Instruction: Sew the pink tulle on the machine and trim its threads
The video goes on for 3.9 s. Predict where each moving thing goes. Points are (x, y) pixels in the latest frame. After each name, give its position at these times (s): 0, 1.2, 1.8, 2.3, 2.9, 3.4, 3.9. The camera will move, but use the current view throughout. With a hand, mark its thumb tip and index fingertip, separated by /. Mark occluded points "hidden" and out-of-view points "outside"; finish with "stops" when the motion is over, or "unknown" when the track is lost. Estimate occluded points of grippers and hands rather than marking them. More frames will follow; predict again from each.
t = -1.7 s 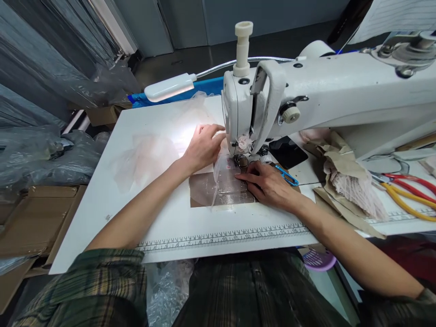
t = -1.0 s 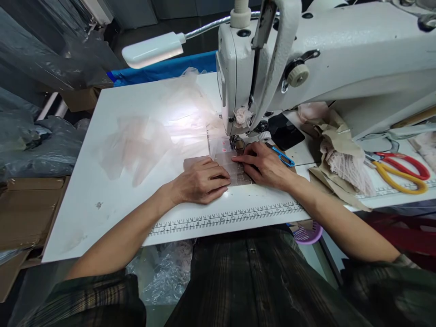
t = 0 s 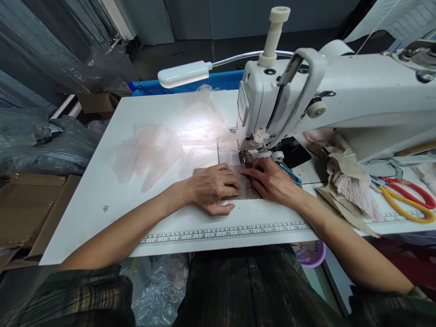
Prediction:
pink tulle piece: (232, 174) (233, 165) (234, 163) (232, 162) (229, 156) (227, 149) (226, 144)
left hand: (232, 205)/(238, 200) (238, 186)/(241, 185) (238, 184)/(243, 184) (238, 190)/(242, 184) (236, 184)/(240, 174) (236, 182)/(239, 168) (238, 180)/(239, 162)
right hand: (251, 181)/(241, 173) (258, 172)/(249, 167) (258, 173)/(246, 168) (255, 180)/(241, 174) (252, 178)/(241, 167) (251, 176)/(241, 167) (257, 169)/(247, 162)

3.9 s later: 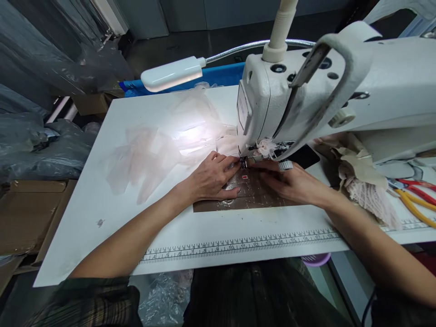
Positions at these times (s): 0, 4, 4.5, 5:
pink tulle piece: (226, 148) (210, 135) stops
pink tulle piece: hidden (149, 167) (146, 171) (222, 206)
left hand: (240, 188)/(241, 168) (136, 173)/(138, 167) (127, 167)/(127, 156) (153, 173)/(153, 163)

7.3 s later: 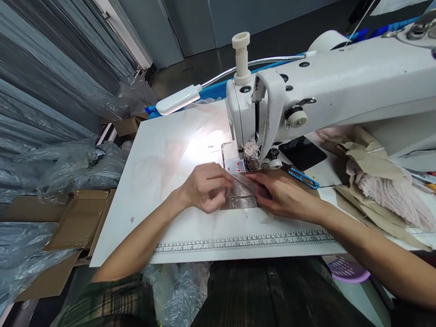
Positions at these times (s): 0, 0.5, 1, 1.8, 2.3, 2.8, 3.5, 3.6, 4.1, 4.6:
left hand: (226, 189)/(236, 187) (243, 205)/(247, 179) (239, 194)/(236, 180) (237, 192)/(239, 173) (241, 202)/(242, 201) (242, 199)/(244, 198) (241, 197)/(244, 195) (242, 198)/(244, 196) (243, 199)/(244, 197) (244, 202)/(244, 197)
right hand: (258, 193)/(245, 178) (256, 188)/(257, 183) (250, 197)/(240, 194) (248, 190)/(241, 190) (251, 188)/(239, 182) (257, 188)/(243, 180) (256, 186)/(242, 178) (256, 187)/(242, 178) (261, 179)/(246, 172) (258, 195)/(243, 192)

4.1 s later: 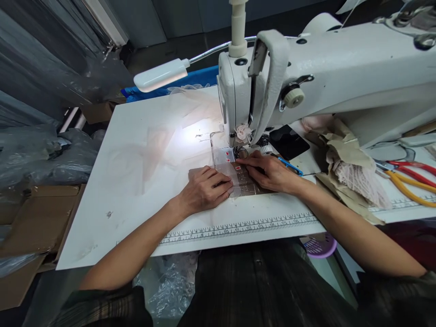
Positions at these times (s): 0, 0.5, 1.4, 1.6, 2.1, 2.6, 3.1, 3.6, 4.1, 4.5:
pink tulle piece: (228, 179) (229, 182) (225, 180) (224, 179) (224, 182) (227, 180) (227, 180) (226, 179) (225, 175) (224, 168)
left hand: (232, 189)/(233, 186) (233, 191)/(233, 187) (226, 179)/(227, 166) (227, 181)/(228, 167) (230, 178)/(232, 163) (231, 172)/(233, 158) (232, 172)/(234, 159) (232, 173)/(234, 161) (231, 173)/(235, 165) (232, 165)/(231, 154)
right hand: (249, 169)/(235, 162) (246, 185)/(232, 182) (246, 186)/(233, 184) (246, 186)/(233, 184) (247, 184)/(234, 182) (246, 180)/(234, 175) (247, 179)/(234, 175) (246, 179)/(235, 176) (246, 177)/(235, 169) (252, 168)/(243, 157)

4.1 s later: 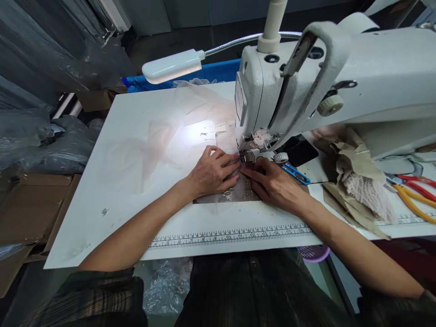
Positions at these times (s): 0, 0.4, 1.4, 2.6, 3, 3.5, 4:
pink tulle piece: (230, 178) (229, 170) (230, 162) (228, 156) (227, 154) (225, 148) (222, 144)
left hand: (237, 176)/(241, 168) (238, 168)/(237, 156) (244, 183)/(244, 184) (241, 192)/(241, 185) (241, 191)/(241, 176) (238, 184)/(240, 168) (239, 182)/(239, 162)
right hand: (253, 181)/(241, 172) (259, 173)/(250, 161) (260, 166)/(254, 166) (252, 177)/(243, 166) (253, 177)/(243, 165) (251, 175)/(243, 164) (263, 166)/(254, 168)

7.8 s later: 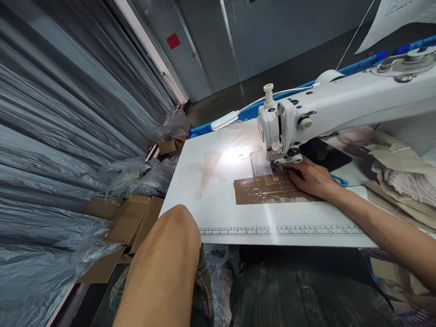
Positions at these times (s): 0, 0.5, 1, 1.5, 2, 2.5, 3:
pink tulle piece: (200, 174) (200, 174) (200, 174) (205, 171) (254, 239) (263, 191) (259, 186)
right hand: (291, 173)/(283, 169) (290, 173)/(284, 168) (289, 174)/(283, 169) (290, 175)/(284, 168) (281, 199)/(264, 190) (282, 188)/(285, 188) (277, 190)/(272, 187)

